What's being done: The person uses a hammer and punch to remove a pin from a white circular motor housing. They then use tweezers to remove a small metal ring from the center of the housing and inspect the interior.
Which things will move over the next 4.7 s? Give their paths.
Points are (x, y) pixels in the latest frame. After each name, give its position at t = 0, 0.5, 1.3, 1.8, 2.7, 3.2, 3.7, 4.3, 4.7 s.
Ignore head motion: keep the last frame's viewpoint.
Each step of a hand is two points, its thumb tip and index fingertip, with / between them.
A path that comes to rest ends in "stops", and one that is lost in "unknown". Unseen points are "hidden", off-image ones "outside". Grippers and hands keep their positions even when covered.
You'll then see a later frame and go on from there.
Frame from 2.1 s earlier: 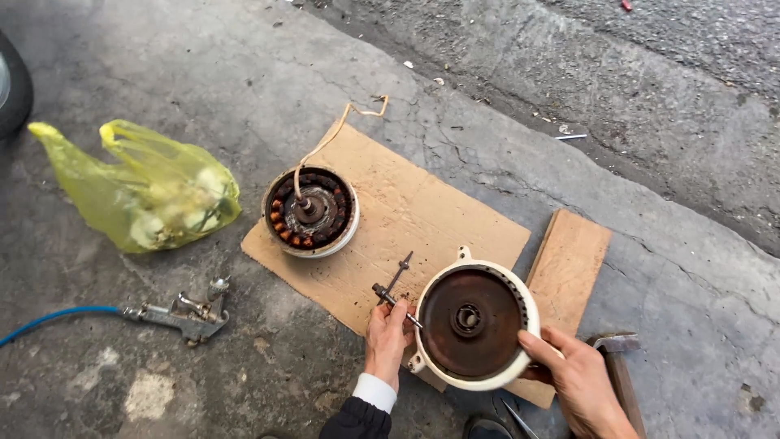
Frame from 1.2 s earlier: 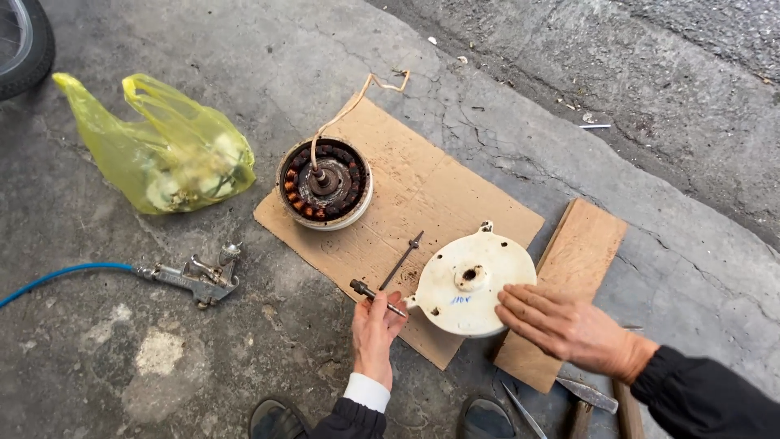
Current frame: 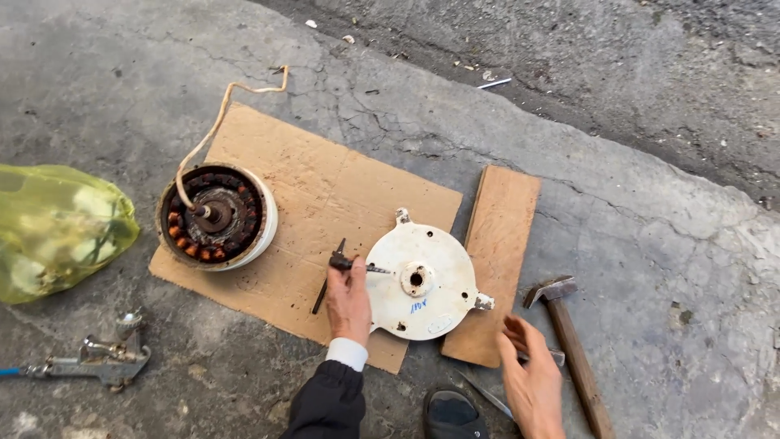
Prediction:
white circular motor housing cover: (418, 280) (424, 284) (431, 289) stops
short steel punch: (357, 265) (364, 271) (395, 277) (425, 279) (437, 285) (440, 288) (431, 292) (426, 299) (405, 316)
wooden-handled hammer with straight wedge head: (540, 373) (540, 373) (540, 373) (539, 386) (538, 331) (524, 324) (501, 345) (491, 360) (511, 379)
left hand: (357, 262)/(356, 266) (362, 264)/(358, 283) (402, 279)/(393, 278) (430, 287)/(425, 277) (437, 290)/(426, 280) (435, 292)/(431, 284) (419, 299)/(429, 294) (416, 301)/(429, 290) (403, 319)/(414, 300)
right hand: (502, 336)/(506, 320) (483, 295)/(478, 290) (543, 397)/(553, 390) (525, 397)/(541, 387) (514, 346)/(521, 315) (500, 336)/(506, 312) (483, 353)/(495, 325) (476, 362)/(480, 344) (490, 380)/(500, 368)

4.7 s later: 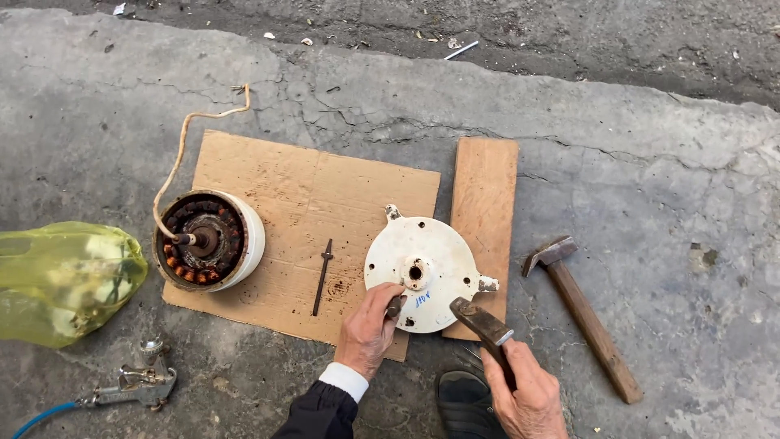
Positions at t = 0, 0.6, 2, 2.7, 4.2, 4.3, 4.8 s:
short steel punch: (396, 305) (400, 289) (426, 260) (427, 269) (435, 270) stops
wooden-handled hammer with straight wedge head: (498, 354) (490, 357) (488, 295) (483, 293) (550, 301) (484, 297) (496, 291)
left hand: (396, 307)/(402, 288) (408, 293)/(407, 275) (426, 269)/(418, 258) (427, 275)/(419, 265) (431, 273)/(426, 268) stops
right hand: (487, 356)/(494, 342) (478, 359)/(488, 338) (476, 309)/(489, 280) (473, 307)/(481, 279) (529, 305)/(543, 278) (478, 314)/(477, 300) (486, 308)/(491, 290)

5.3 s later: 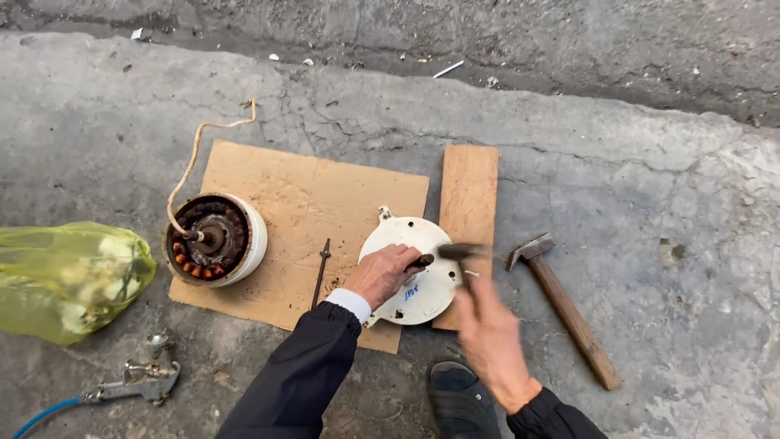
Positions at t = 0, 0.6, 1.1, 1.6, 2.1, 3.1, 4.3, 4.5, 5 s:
short steel punch: (420, 261) (403, 273) (364, 253) (383, 258) (402, 252) (400, 254) (402, 285) (400, 279) (395, 279)
wooden-handled hammer with straight wedge head: (467, 280) (444, 288) (496, 296) (504, 296) (478, 259) (408, 217) (434, 340) (431, 322) (431, 326)
left hand: (417, 268)/(414, 262) (404, 282)/(404, 276) (369, 258)/(366, 255) (385, 268)/(381, 260) (406, 265)/(396, 264) (405, 260)/(402, 261) (401, 294)/(408, 273) (395, 288)/(405, 271) (391, 284)/(399, 269)
right hand: (456, 294)/(455, 263) (440, 303)/(444, 292) (485, 315)/(489, 303) (491, 317)/(495, 301) (468, 289)/(470, 280) (413, 236)/(414, 222) (448, 355)/(434, 325) (447, 338)/(437, 310) (447, 340)/(434, 312)

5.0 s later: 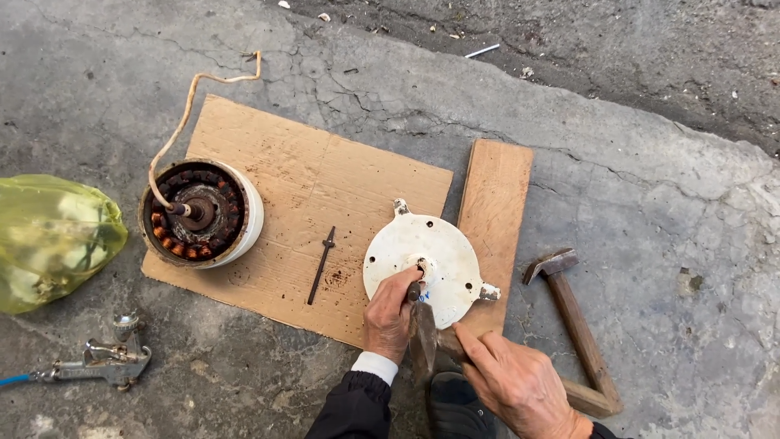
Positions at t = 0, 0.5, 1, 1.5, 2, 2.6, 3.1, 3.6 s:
short steel punch: (416, 287) (418, 287) (418, 281) (415, 279) (391, 270) (428, 260) (329, 251) (325, 345)
wooden-handled hammer with straight wedge head: (461, 350) (472, 364) (459, 363) (448, 343) (519, 343) (486, 288) (557, 377) (543, 378)
left hand: (406, 288)/(418, 273) (403, 295)/(421, 275) (410, 287)/(421, 272) (408, 286)/(417, 270) (402, 275)/(396, 266) (428, 267)/(421, 258) (344, 257)/(346, 269) (420, 342)/(389, 270)
right hand: (465, 359)/(456, 328) (473, 359)/(463, 335) (463, 362)/(452, 330) (455, 354)/(444, 321) (508, 354)/(515, 352) (473, 301)/(479, 302) (546, 386)/(555, 362) (491, 287)/(484, 291)

